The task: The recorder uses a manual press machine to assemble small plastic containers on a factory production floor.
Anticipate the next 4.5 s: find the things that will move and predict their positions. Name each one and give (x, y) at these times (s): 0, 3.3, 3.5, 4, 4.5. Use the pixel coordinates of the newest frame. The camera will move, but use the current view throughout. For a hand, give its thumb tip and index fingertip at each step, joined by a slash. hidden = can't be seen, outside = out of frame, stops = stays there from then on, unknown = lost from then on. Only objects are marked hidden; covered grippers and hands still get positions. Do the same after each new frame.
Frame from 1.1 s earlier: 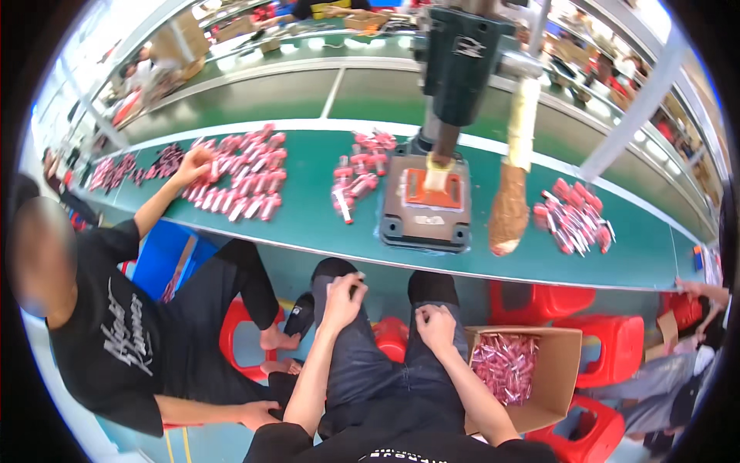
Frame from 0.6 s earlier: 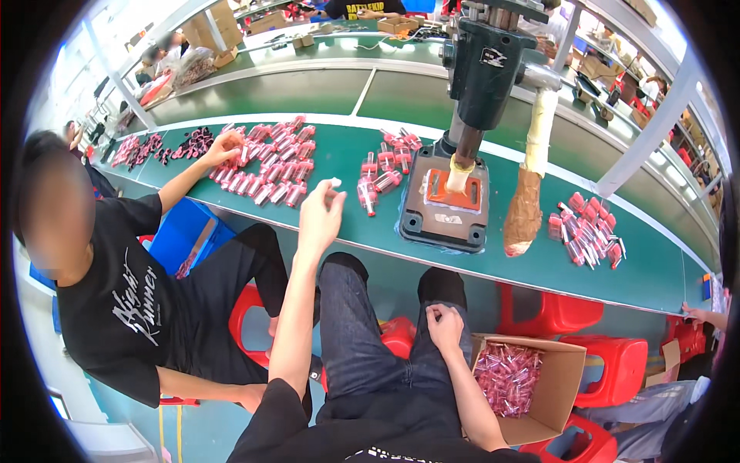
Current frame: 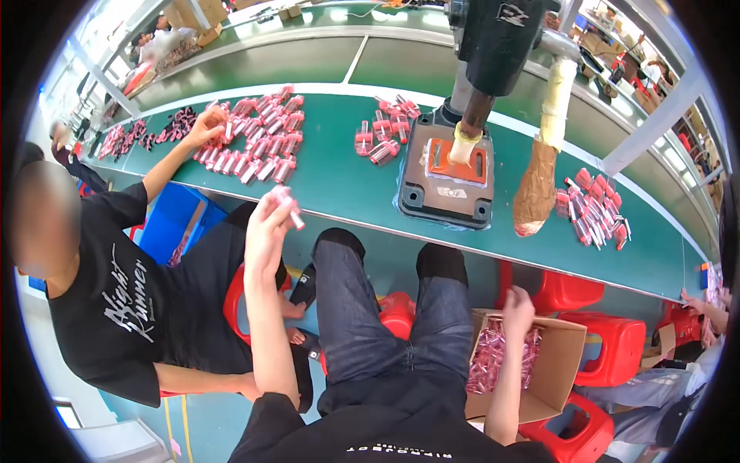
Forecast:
tape-wrapped press lever: (543, 150) hidden (598, 144) (563, 158) (581, 158)
clear and pink plastic container: (287, 205) (466, 144) (466, 148) (465, 154) (461, 150)
left hand: (289, 201)/(290, 189) (490, 146)/(474, 116) (472, 149)/(457, 123) (475, 153)/(461, 125) (468, 155)/(455, 129)

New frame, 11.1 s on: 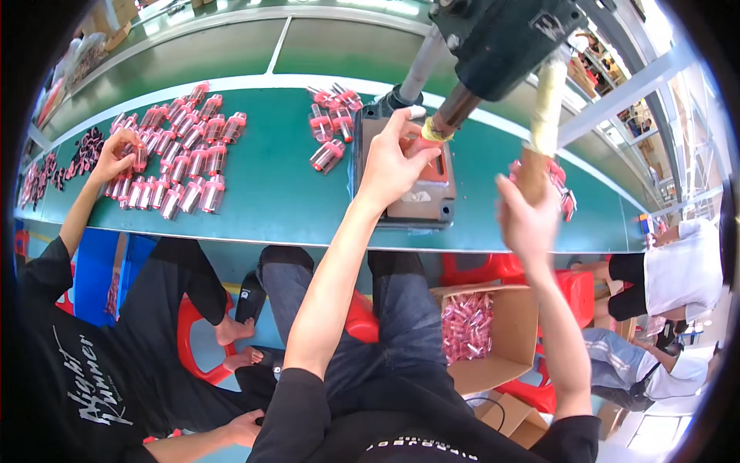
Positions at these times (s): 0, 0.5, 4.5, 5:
tape-wrapped press lever: (538, 153) (522, 154) (557, 15) (554, 20)
clear and pink plastic container: (424, 147) (410, 152) hidden hidden
clear and pink plastic container: (321, 97) (321, 97) (411, 120) (418, 123)
left hand: (437, 151)/(417, 115) (422, 160)/(402, 122) (396, 111)/(400, 101) (412, 114)/(401, 91)

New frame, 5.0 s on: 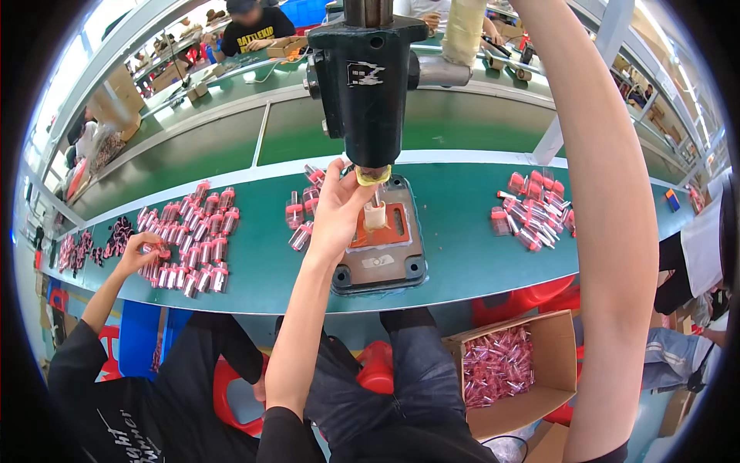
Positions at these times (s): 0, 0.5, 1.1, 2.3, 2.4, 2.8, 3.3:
tape-wrapped press lever: (465, 25) (467, 22) (466, 26) (520, 181) (512, 188) (492, 189) (498, 187)
clear and pink plastic container: (370, 189) (374, 190) (376, 200) (389, 202) (389, 203) (388, 205) (393, 206)
left hand: (371, 178)/(361, 156) (372, 191)/(358, 162) (384, 211)/(359, 169) (399, 205)/(372, 172) (401, 207)/(374, 173) (400, 208)/(376, 172) (399, 202)/(375, 165)

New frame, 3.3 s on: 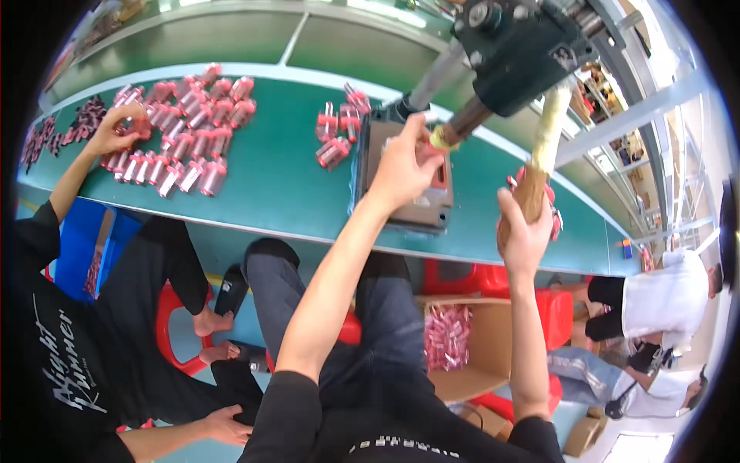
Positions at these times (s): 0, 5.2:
clear and pink plastic container: (333, 152) (425, 127)
left hand: (435, 152)/(426, 110) (434, 128)/(423, 115)

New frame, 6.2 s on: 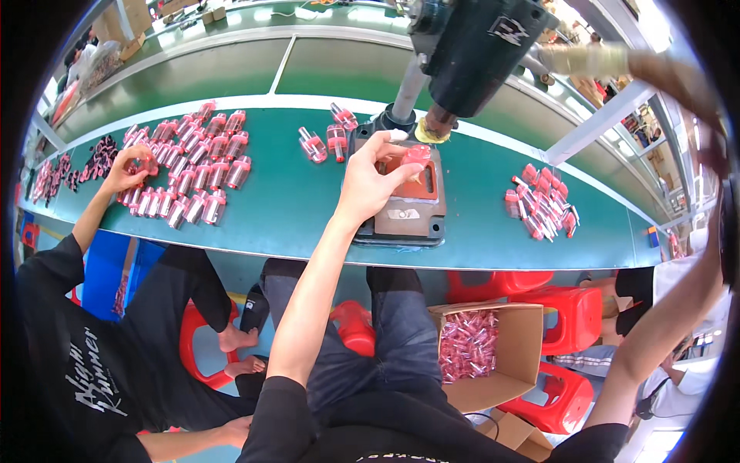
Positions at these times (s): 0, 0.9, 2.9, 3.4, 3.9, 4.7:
tape-wrapped press lever: (642, 66) (512, 162) hidden hidden (523, 25) (475, 159)
clear and pink plastic container: (415, 157) (401, 162) (400, 184) (362, 169) (357, 135) (356, 302)
left hand: (402, 170)/(384, 143) (406, 169)/(395, 148) (401, 199)/(394, 168) (371, 170)/(359, 149) (389, 133)/(366, 120) (363, 302)/(356, 282)
right hand: (679, 157)/(671, 132) (479, 201)/(509, 178) unknown

